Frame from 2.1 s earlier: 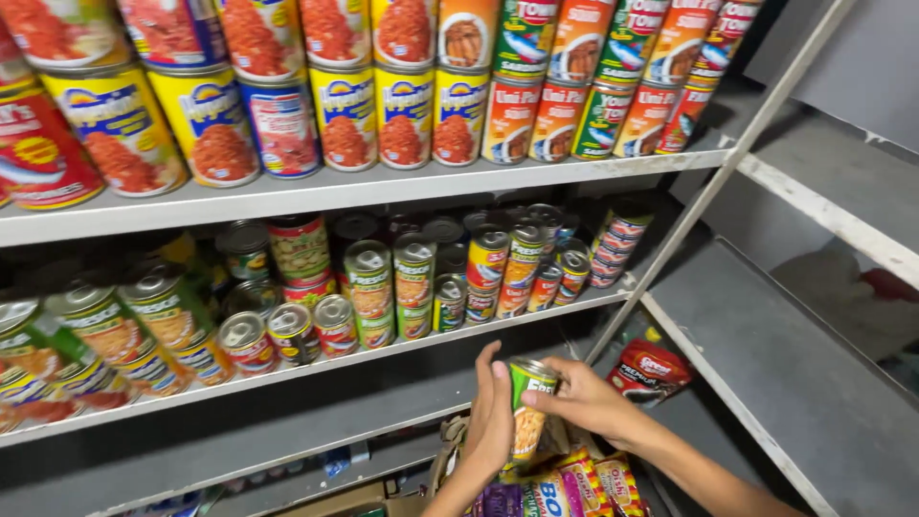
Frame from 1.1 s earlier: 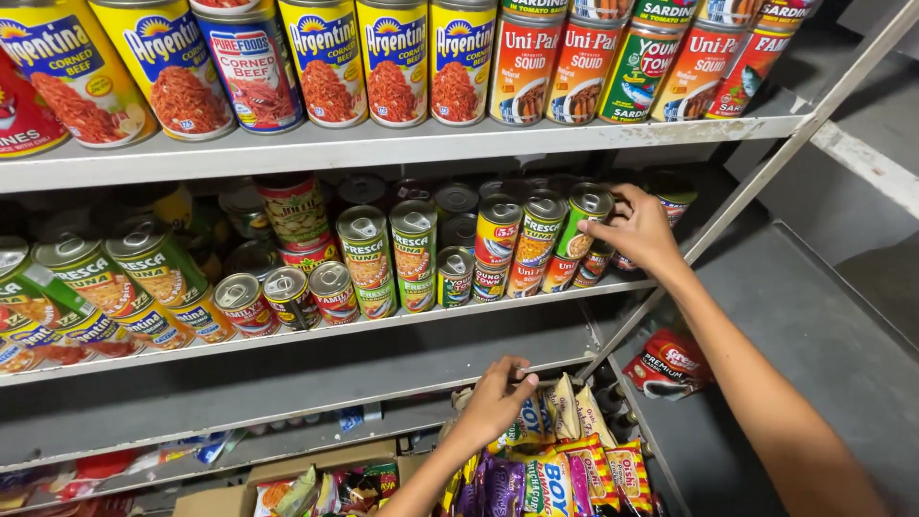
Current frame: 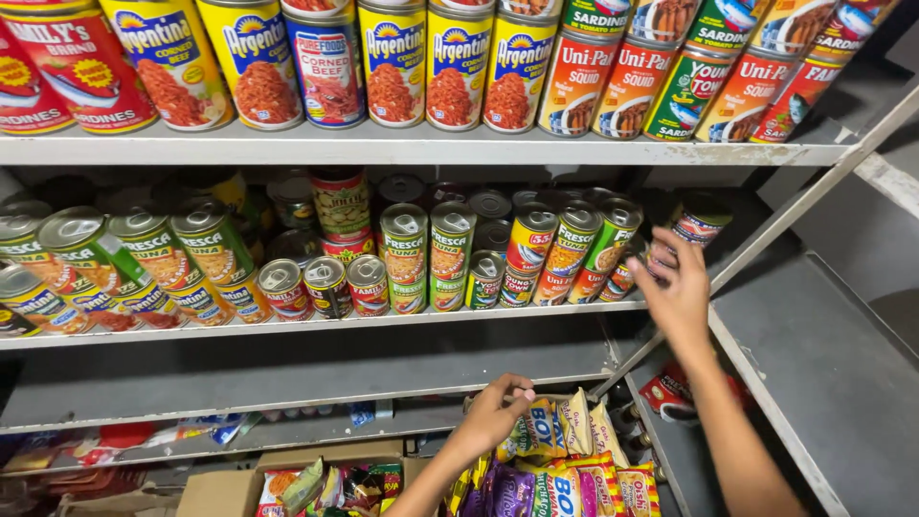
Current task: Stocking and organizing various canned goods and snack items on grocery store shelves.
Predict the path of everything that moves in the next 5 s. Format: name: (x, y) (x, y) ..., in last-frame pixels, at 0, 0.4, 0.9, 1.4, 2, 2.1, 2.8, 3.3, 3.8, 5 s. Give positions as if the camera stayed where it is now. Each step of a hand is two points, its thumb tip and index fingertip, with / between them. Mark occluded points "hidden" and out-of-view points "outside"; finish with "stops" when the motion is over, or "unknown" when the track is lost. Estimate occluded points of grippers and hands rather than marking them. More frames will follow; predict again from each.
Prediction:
small red Family sardines can: (622, 276) (622, 276) (622, 276) (622, 276) (622, 276) (627, 267) (547, 329) (473, 259) (470, 246) (476, 250)
left hand: (534, 395)/(530, 388) (523, 402)/(526, 402) (489, 405)/(494, 405) (476, 392)/(480, 389) (476, 396)/(481, 395) (482, 392)/(488, 391) (532, 380)/(531, 355) (495, 375)/(494, 350) (449, 294)/(446, 253) (453, 261)/(454, 218)
right hand: (627, 269)/(650, 235) (615, 325)/(630, 302) (535, 327)/(537, 305) (488, 291)/(498, 277) (606, 279)/(640, 246) (618, 276)/(648, 247) (571, 332)/(583, 296) (487, 275)/(505, 219) (486, 260)/(499, 207) (485, 262)/(502, 209)

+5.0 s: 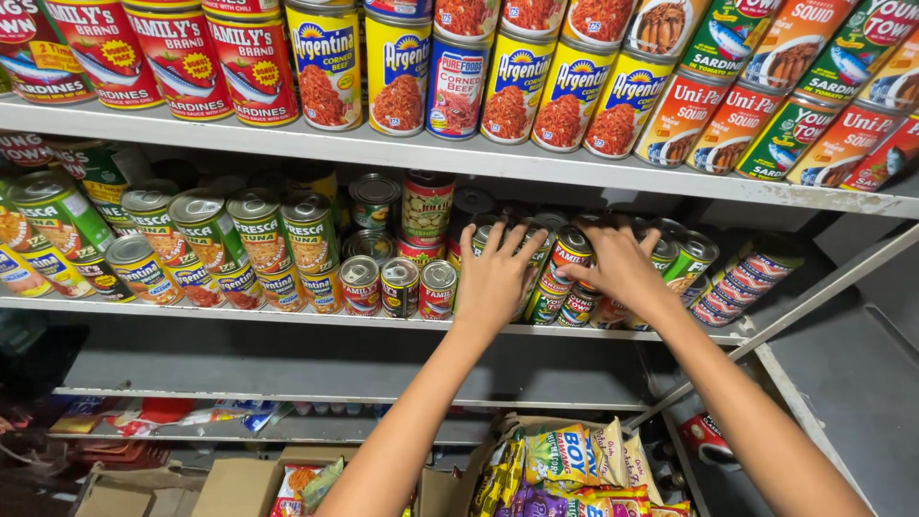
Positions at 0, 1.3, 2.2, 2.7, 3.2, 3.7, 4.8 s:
left hand: (534, 269)/(542, 228) (559, 257)/(566, 232) (562, 266)/(569, 229) (612, 336)/(619, 303) (573, 445)/(559, 478) outside outside
right hand: (559, 273)/(578, 225) (605, 262)/(600, 225) (605, 273)/(605, 216) (620, 318)/(629, 293) (627, 471)/(608, 481) outside unknown

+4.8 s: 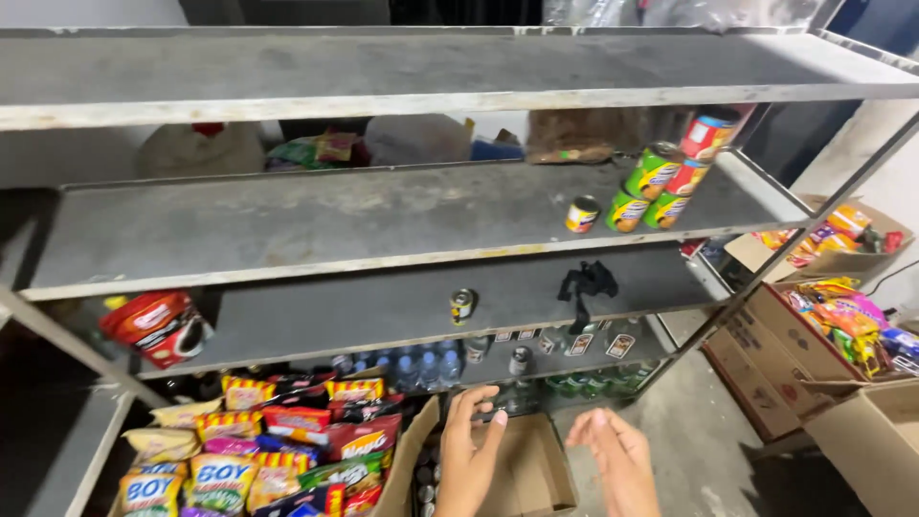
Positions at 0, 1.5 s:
wide green and yellow can: (653, 171) (697, 109)
left hand: (500, 414)/(493, 392) (661, 162)/(617, 140)
right hand: (597, 418)/(582, 433) (629, 211)/(660, 176)

